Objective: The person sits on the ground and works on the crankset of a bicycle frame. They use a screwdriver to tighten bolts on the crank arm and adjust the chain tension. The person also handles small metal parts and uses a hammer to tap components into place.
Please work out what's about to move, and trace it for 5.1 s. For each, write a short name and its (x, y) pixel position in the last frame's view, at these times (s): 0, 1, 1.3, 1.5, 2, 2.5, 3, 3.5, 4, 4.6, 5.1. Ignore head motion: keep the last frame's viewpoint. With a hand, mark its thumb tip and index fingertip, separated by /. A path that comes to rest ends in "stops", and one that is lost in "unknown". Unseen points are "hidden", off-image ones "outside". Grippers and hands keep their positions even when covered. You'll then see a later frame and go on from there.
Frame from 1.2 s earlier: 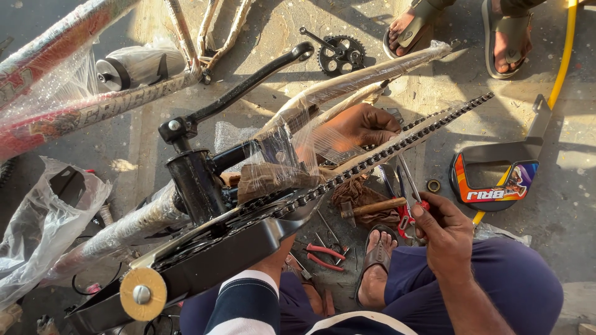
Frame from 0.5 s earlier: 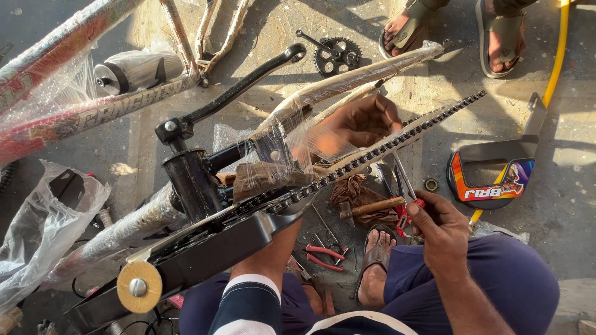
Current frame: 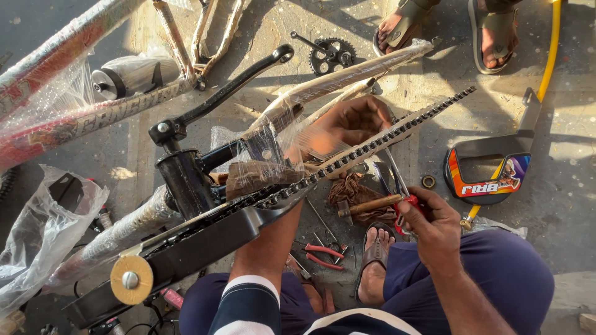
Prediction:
red-handled screwdriver: (407, 194) (398, 193) (389, 192) (394, 189) (365, 213) hidden hidden hidden hidden hidden hidden
left hand: (372, 144)/(384, 126) (374, 134)/(374, 138) (359, 127)/(365, 129) (332, 101)/(340, 98) (281, 193)/(284, 181) outside/(5, 209) outside outside outside (139, 221)/(89, 173) (121, 232)/(71, 177)
right hand: (403, 205)/(405, 190) (397, 206)/(400, 189) (393, 195)/(389, 183) (400, 192)/(396, 181) (365, 222)/(365, 200) unknown

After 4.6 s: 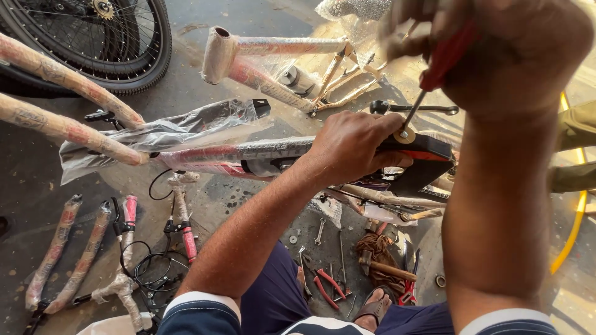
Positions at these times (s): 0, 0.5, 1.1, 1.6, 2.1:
red-handled screwdriver: (436, 74) (451, 75) (445, 82) (445, 76) (441, 74)
right hand: outside/(442, 13) outside/(485, 39) outside/(469, 42) outside/(461, 28) outside/(470, 7)

